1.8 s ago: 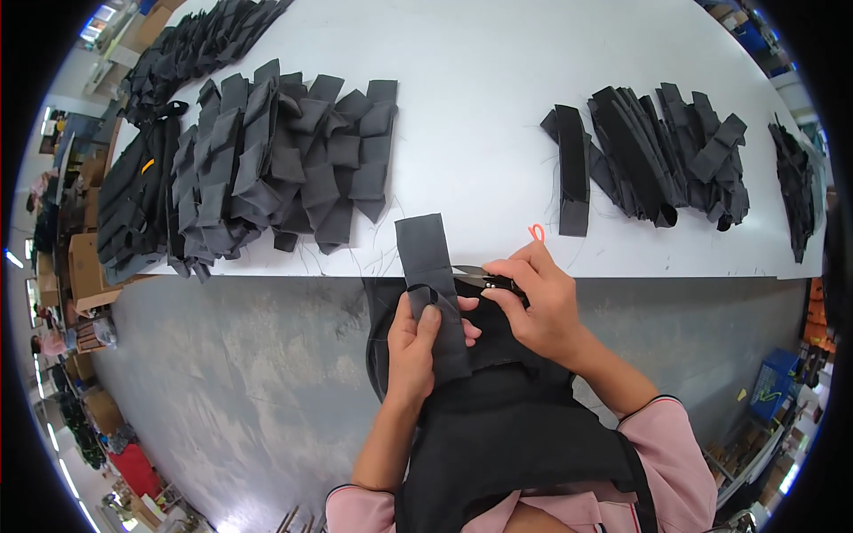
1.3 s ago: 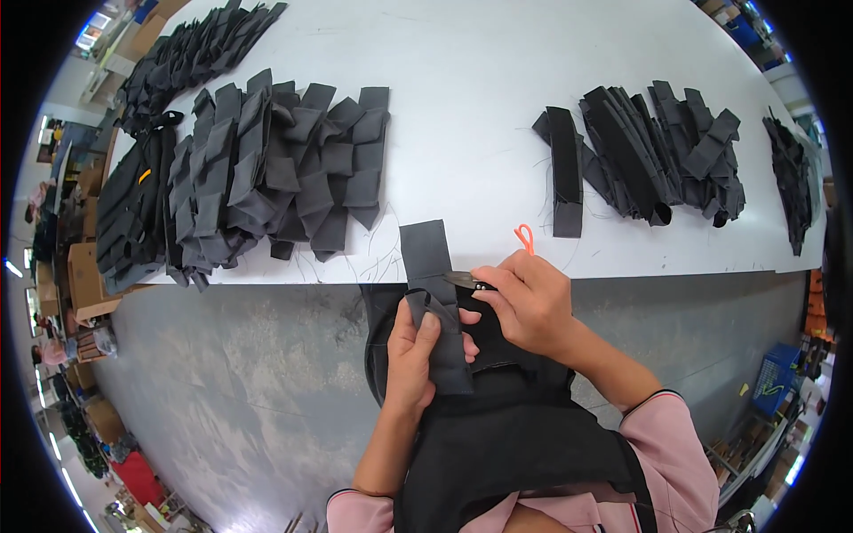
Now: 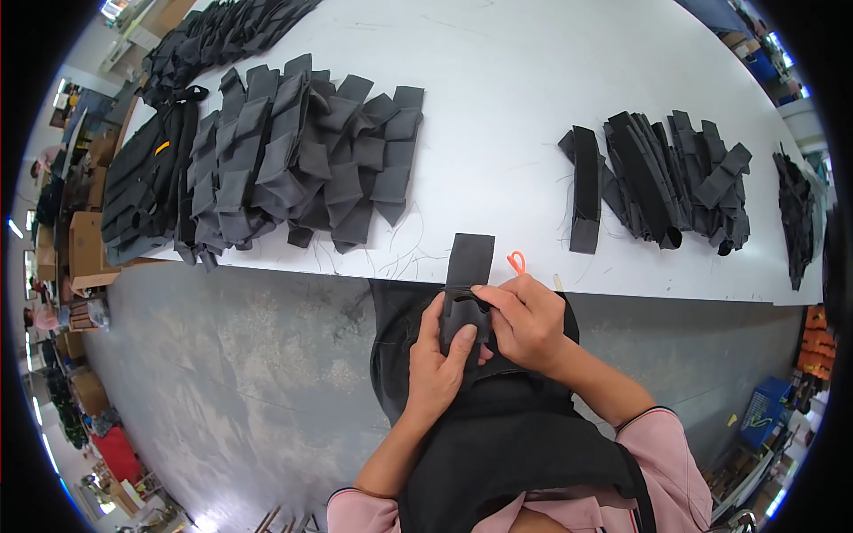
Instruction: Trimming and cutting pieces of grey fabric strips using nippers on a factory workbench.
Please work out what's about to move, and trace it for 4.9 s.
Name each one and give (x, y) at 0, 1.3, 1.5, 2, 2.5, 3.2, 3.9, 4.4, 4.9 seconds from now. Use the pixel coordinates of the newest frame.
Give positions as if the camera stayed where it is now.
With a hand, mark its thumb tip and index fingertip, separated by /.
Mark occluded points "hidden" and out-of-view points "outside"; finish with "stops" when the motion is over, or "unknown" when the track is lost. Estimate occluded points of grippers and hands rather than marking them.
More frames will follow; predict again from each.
metal thread nippers with orange loop: (488, 298) (490, 357) (479, 356) (485, 359) (482, 335) (499, 339) (494, 344) (471, 348) (504, 354)
grey fabric strip with loops: (465, 304) (416, 281) (417, 279) (416, 279) (422, 272) (426, 290) (435, 291) (438, 296) (441, 301)
left hand: (470, 326)/(450, 294) (388, 258)/(419, 258) (393, 258)/(424, 258) (391, 259)/(421, 257) (415, 266)/(431, 254) (412, 263)/(426, 257) (423, 268)/(431, 262) unknown
right hand: (493, 306)/(483, 289) (494, 364)/(490, 350) (482, 365)/(478, 350) (483, 367)/(483, 353) (464, 347)/(456, 327) (495, 345)/(498, 324) (496, 350)/(490, 334) (472, 355)/(470, 342) (484, 346)/(478, 310)

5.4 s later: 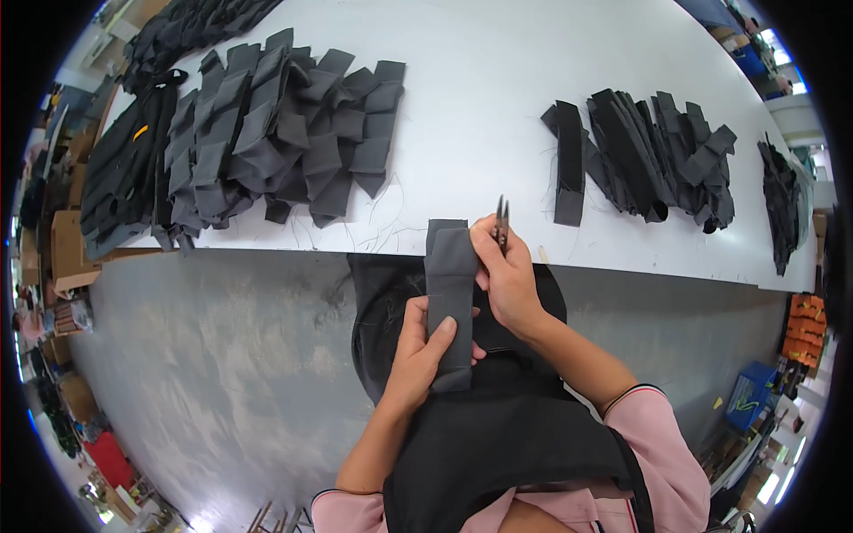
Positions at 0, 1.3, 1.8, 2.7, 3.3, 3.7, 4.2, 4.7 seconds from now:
metal thread nippers with orange loop: (503, 229) (495, 305) (476, 309) (494, 295) (483, 281) (496, 279) (501, 279) (504, 270)
grey fabric strip with loops: (450, 301) (441, 319) (444, 320) (443, 260) (444, 274) (446, 276) (444, 276) (439, 278)
left hand: (454, 322)/(454, 305) (465, 338)/(447, 290) (475, 346)/(454, 297) (420, 283)/(412, 257) (452, 281)/(449, 274) (455, 283)/(452, 278) (452, 281)/(446, 276) (436, 270)/(435, 275)
right hand: (475, 229)/(471, 244) (487, 316)/(491, 298) (480, 320)/(471, 296) (482, 288)/(476, 282) (488, 291)/(485, 262) (495, 288)/(494, 264) stops

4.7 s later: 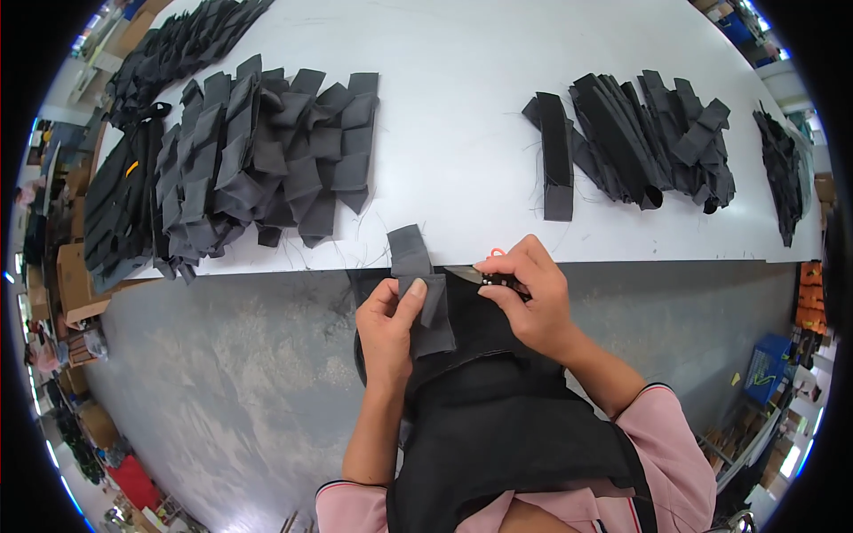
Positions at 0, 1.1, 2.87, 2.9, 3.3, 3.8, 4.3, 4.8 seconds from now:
metal thread nippers with orange loop: (488, 278) (496, 292) (481, 313) (481, 313) (479, 313) (482, 313) (485, 312) (554, 165)
grey fabric strip with loops: (425, 290) (433, 279) (444, 290) (444, 290) (448, 290) (452, 291) (435, 262) (210, 114)
left hand: (421, 283)/(421, 288) (416, 259)/(423, 264) (432, 262)/(433, 284) (432, 262)/(433, 283) (436, 263)/(437, 285) (442, 263)/(444, 279) (403, 244)/(417, 250) (199, 161)/(208, 176)
right hand: (483, 291)/(481, 270) (483, 302)/(489, 278) (481, 325)/(485, 306) (480, 326)/(484, 306) (479, 324)/(482, 307) (481, 324)/(487, 305) (479, 326)/(482, 299) (537, 168)/(560, 145)

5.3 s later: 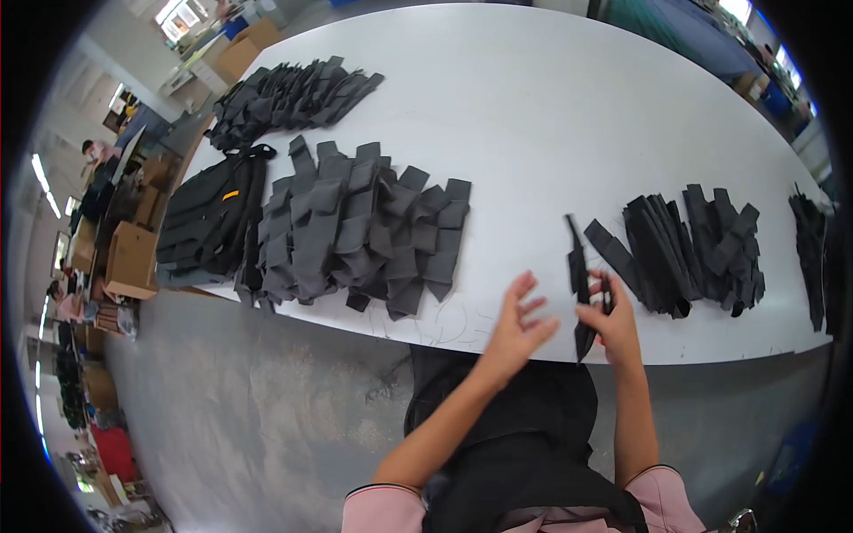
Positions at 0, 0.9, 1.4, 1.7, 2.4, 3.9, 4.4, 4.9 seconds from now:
metal thread nippers with orange loop: (606, 294) (536, 328) (536, 358) (532, 363) (532, 368) (522, 391) (534, 375) (547, 396)
grey fabric strip with black band: (580, 286) (503, 347) (499, 364) (500, 367) (501, 375) (494, 393) (504, 384) (513, 372)
left hand: (555, 322)/(526, 273) (491, 346)/(493, 336) (470, 333)/(490, 356) (475, 333)/(493, 362) (479, 339)/(497, 368) (487, 349)/(501, 377) (487, 352)/(498, 376) (504, 389)/(502, 359)
right hand: (577, 312)/(588, 277) (530, 344)/(519, 333) (537, 366)/(533, 342) (535, 372)/(527, 351) (532, 375)/(527, 356) (534, 397)/(524, 388) (535, 387)/(529, 371) (542, 385)/(531, 383)

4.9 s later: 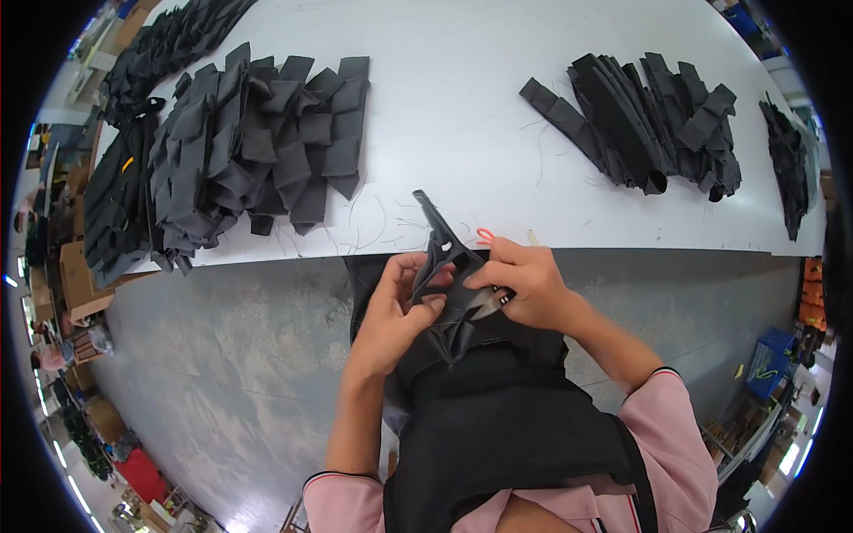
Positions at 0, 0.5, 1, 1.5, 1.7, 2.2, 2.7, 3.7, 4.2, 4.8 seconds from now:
metal thread nippers with orange loop: (498, 298) (487, 292) (467, 290) (465, 292) (465, 293) (480, 305) (489, 283) (477, 287) (490, 280) (483, 271)
grey fabric strip with black band: (446, 276) (423, 263) (423, 264) (424, 264) (424, 264) (429, 260) (442, 261) (431, 264) stops
left hand: (442, 298)/(433, 259) (439, 290)/(399, 253) (443, 292)/(399, 256) (443, 291)/(400, 255) (444, 292)/(400, 256) (449, 296)/(410, 255) (449, 296)/(402, 245) (453, 296)/(401, 250) (448, 296)/(394, 253) (440, 285)/(410, 247)
right hand: (490, 285)/(474, 285) (494, 302)/(487, 275) (490, 304)/(472, 279) (494, 309)/(473, 282) (495, 309)/(475, 284) (477, 302)/(457, 267) (468, 282)/(471, 273) (483, 299)/(490, 283) (489, 293)/(494, 281) (477, 289)/(477, 269)

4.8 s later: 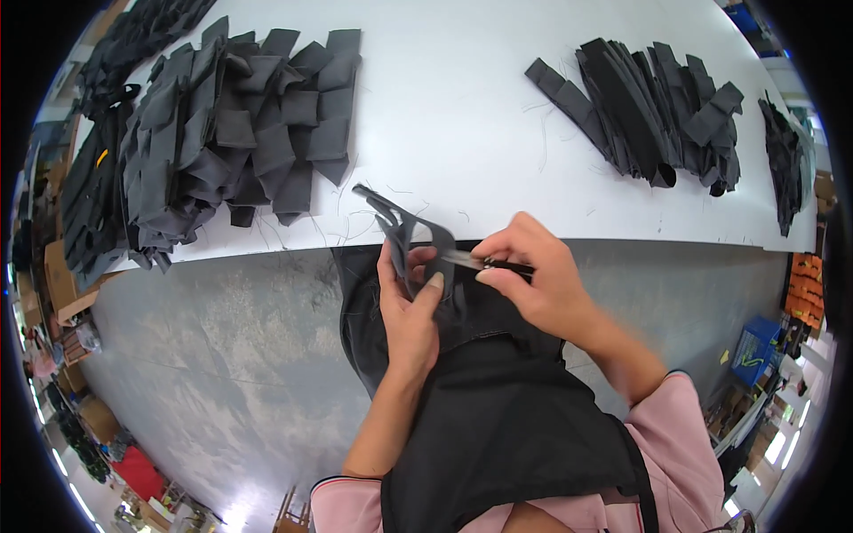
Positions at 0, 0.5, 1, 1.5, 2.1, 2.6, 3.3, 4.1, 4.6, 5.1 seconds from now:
metal thread nippers with orange loop: (488, 264) (463, 314) (463, 335) (484, 318) (497, 318) (507, 295) (469, 304) (461, 307) (454, 333) (459, 332)
grey fabric strip with black band: (424, 253) (402, 242) (412, 252) (400, 251) (399, 253) (401, 234) (389, 244) (376, 254) (381, 261) hidden
left hand: (439, 278)/(405, 236) (380, 243)/(425, 219) (395, 248)/(413, 210) (362, 241)/(393, 196) (365, 237)/(392, 198) (372, 237)/(401, 187) unknown
right hand: (481, 283)/(482, 262) (446, 318)/(452, 311) (446, 340)/(454, 326) (456, 332)/(466, 305) (463, 328)/(476, 327) (486, 311)/(491, 275) (475, 311)/(462, 287) (459, 320)/(454, 298) (460, 337)/(452, 320) (466, 336)/(459, 319)

